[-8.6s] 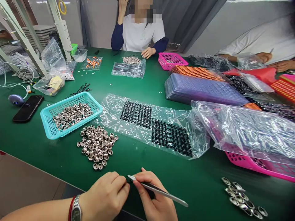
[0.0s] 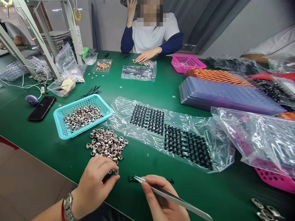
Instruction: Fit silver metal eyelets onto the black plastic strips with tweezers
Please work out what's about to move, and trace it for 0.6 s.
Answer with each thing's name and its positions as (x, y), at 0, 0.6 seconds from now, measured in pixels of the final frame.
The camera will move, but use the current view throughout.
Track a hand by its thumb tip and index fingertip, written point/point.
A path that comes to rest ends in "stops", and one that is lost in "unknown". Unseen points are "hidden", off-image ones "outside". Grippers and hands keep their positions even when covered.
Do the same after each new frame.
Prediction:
silver metal eyelet: (117, 172) (113, 184)
left hand: (114, 170)/(119, 170) (113, 183)/(114, 184)

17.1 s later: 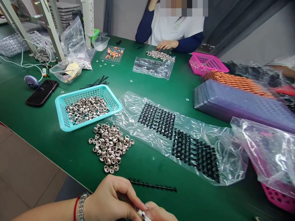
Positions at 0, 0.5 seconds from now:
left hand: outside/(144, 214) (90, 122)/(92, 113)

